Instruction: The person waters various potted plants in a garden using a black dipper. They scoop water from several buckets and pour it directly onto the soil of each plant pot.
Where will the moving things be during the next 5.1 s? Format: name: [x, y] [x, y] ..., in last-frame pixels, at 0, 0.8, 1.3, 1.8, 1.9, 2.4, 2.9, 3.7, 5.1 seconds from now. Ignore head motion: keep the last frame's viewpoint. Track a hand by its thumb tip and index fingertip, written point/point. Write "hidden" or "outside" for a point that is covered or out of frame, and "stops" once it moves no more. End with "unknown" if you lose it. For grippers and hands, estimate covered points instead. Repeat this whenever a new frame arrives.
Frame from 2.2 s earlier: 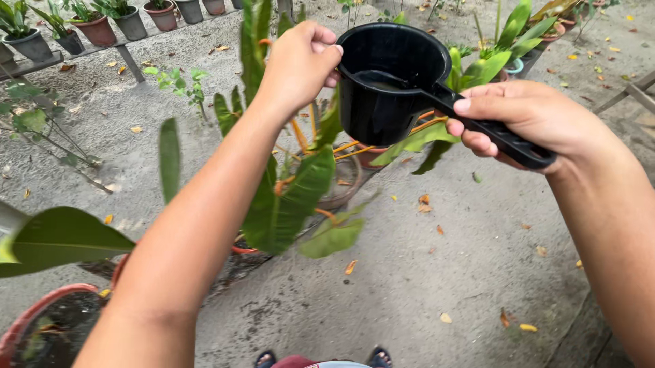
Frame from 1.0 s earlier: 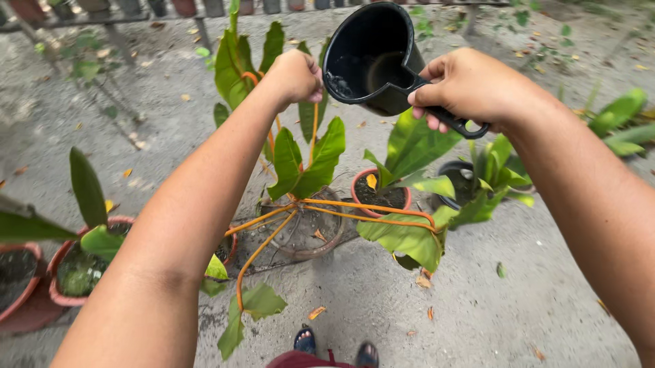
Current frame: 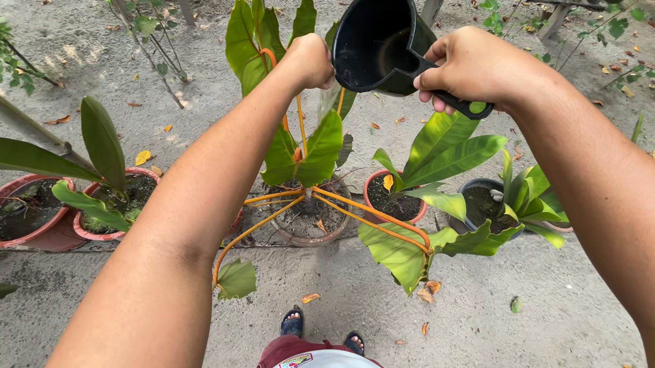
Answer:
black plastic water dipper: [381, 46] [393, 49] [381, 41] [359, 38] [357, 39] [363, 37] [385, 36] [365, 52] outside
left hand: [325, 78]/[319, 78] [338, 79]/[333, 85] [331, 73]/[322, 79] [316, 69]/[308, 76] [312, 69]/[303, 74] [315, 66]/[308, 67] [334, 65]/[327, 60] [287, 57]/[272, 56] outside
right hand: [421, 84]/[421, 88] [434, 90]/[434, 92] [417, 83]/[418, 81] [401, 81]/[401, 73] [398, 81]/[397, 72] [407, 84]/[410, 74] [426, 87]/[429, 62] [386, 87]/[389, 69] outside

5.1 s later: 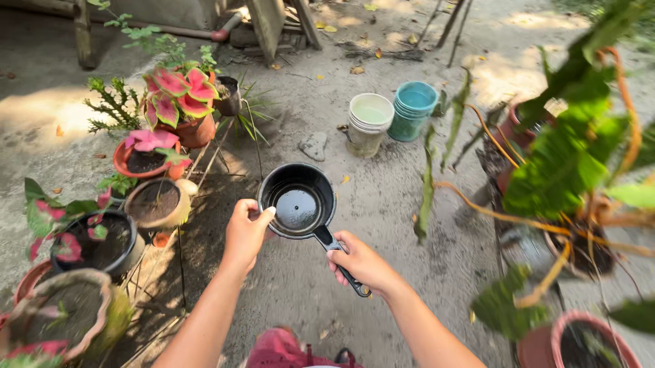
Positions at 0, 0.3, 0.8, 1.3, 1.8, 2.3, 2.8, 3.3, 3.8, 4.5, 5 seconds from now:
black plastic water dipper: [298, 202] [301, 148] [353, 100] [375, 117] [375, 135] [364, 123] [382, 87] [395, 132] [365, 250] outside outside
left hand: [272, 211]/[265, 208] [273, 148]/[270, 144] [315, 85]/[316, 87] [352, 87]/[352, 85] [354, 103]/[354, 103] [358, 101]/[357, 101] [378, 80]/[376, 75] [404, 128]/[408, 125] [394, 252]/[403, 257] outside outside
right hand: [329, 255]/[327, 249] [325, 183]/[327, 183] [355, 126]/[361, 124] [371, 133]/[377, 132] [372, 141]/[372, 149] [366, 134]/[363, 139] [375, 101]/[376, 102] [361, 129]/[361, 133] [317, 217]/[314, 220] outside outside

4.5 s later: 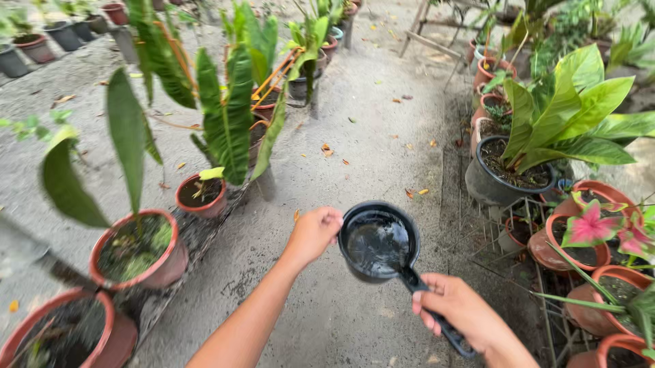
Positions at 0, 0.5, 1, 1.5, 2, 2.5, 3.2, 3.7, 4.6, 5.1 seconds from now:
black plastic water dipper: [379, 242] [384, 142] [368, 79] [343, 10] outside outside outside outside outside outside
left hand: [341, 223]/[340, 220] [356, 134]/[355, 134] [341, 78]/[339, 80] [317, 10]/[315, 12] [269, 13]/[273, 14] [252, 32]/[252, 32] [246, 39]/[248, 39] [252, 43]/[252, 41] [249, 33]/[247, 30] [251, 36]/[251, 35]
right hand: [416, 298]/[416, 301] [417, 167]/[416, 170] [397, 89]/[399, 94] [371, 17]/[372, 20] outside outside outside/[284, 2] outside/[287, 3] outside outside

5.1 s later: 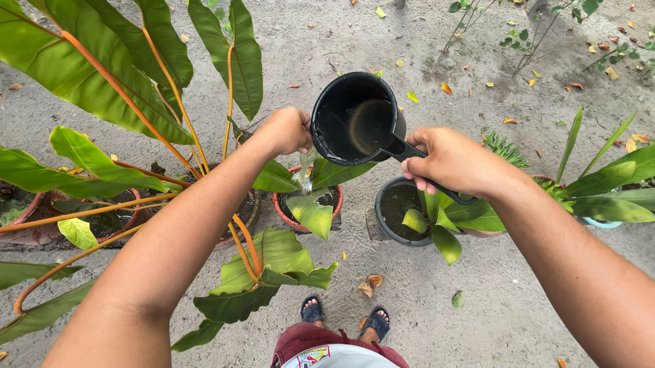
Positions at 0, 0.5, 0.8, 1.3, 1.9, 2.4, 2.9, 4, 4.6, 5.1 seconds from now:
black plastic water dipper: [357, 120] [430, 136] [510, 151] [555, 163] [554, 150] [557, 151] [567, 166] [524, 155] [538, 175] [594, 224]
left hand: [305, 144]/[307, 143] [369, 127]/[371, 130] [439, 145]/[438, 146] [472, 159]/[473, 155] [467, 151]/[467, 148] [471, 152]/[467, 145] [489, 169]/[485, 158] [462, 161]/[456, 146] [496, 162]/[481, 158] [547, 193]/[541, 186]
right hand: [406, 167]/[401, 164] [483, 193]/[472, 191] [558, 216]/[547, 209] [600, 220]/[596, 200] [602, 203]/[591, 181] [598, 203]/[589, 188] [603, 226]/[599, 211] [562, 214]/[565, 195] [563, 234]/[557, 230] [635, 306]/[617, 288]

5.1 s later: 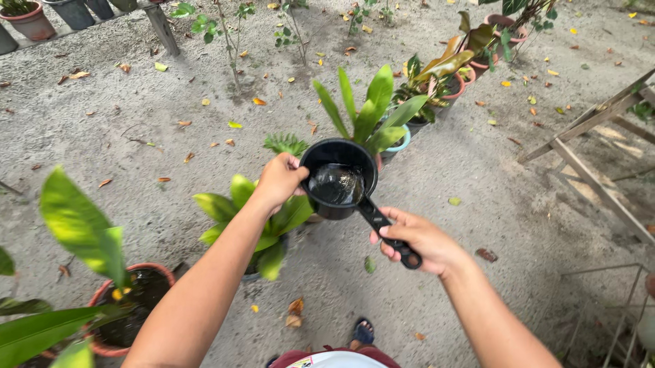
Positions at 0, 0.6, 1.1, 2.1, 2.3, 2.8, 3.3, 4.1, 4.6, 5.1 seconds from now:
black plastic water dipper: [339, 179] [374, 138] [363, 107] [353, 101] [355, 105] [367, 102] [359, 96] [364, 109] [361, 102] [345, 94]
left hand: [306, 171]/[300, 168] [325, 152]/[328, 153] [319, 138]/[320, 137] [317, 136]/[315, 135] [315, 140]/[313, 136] [331, 138]/[329, 138] [320, 131]/[318, 130] [328, 141]/[325, 139] [326, 137]/[322, 135] [314, 130]/[312, 125]
right hand: [383, 230]/[373, 220] [418, 176]/[404, 158] [397, 142]/[387, 128] [388, 131]/[380, 113] [392, 135]/[384, 117] [403, 133]/[394, 118] [396, 128]/[387, 111] [403, 142]/[393, 126] [398, 136]/[388, 119] [381, 126]/[374, 108]

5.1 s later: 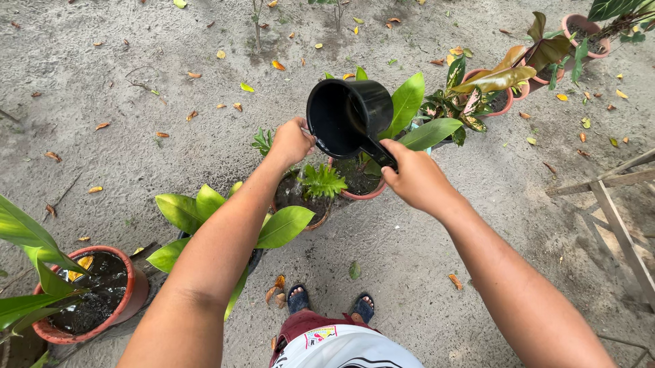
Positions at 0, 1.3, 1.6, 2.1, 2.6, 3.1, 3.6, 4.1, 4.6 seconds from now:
black plastic water dipper: [349, 119] [456, 73] [448, 60] [447, 55] [446, 54] [402, 95] outside outside outside
left hand: [312, 141]/[311, 133] [384, 110]/[385, 110] [379, 108]/[379, 108] [383, 105]/[383, 103] [381, 103]/[383, 101] [360, 122]/[348, 109] outside outside outside
right hand: [385, 171]/[383, 143] [491, 120]/[483, 95] [487, 107]/[478, 79] [487, 105]/[478, 78] [492, 111]/[491, 97] [457, 158]/[461, 148] outside outside outside

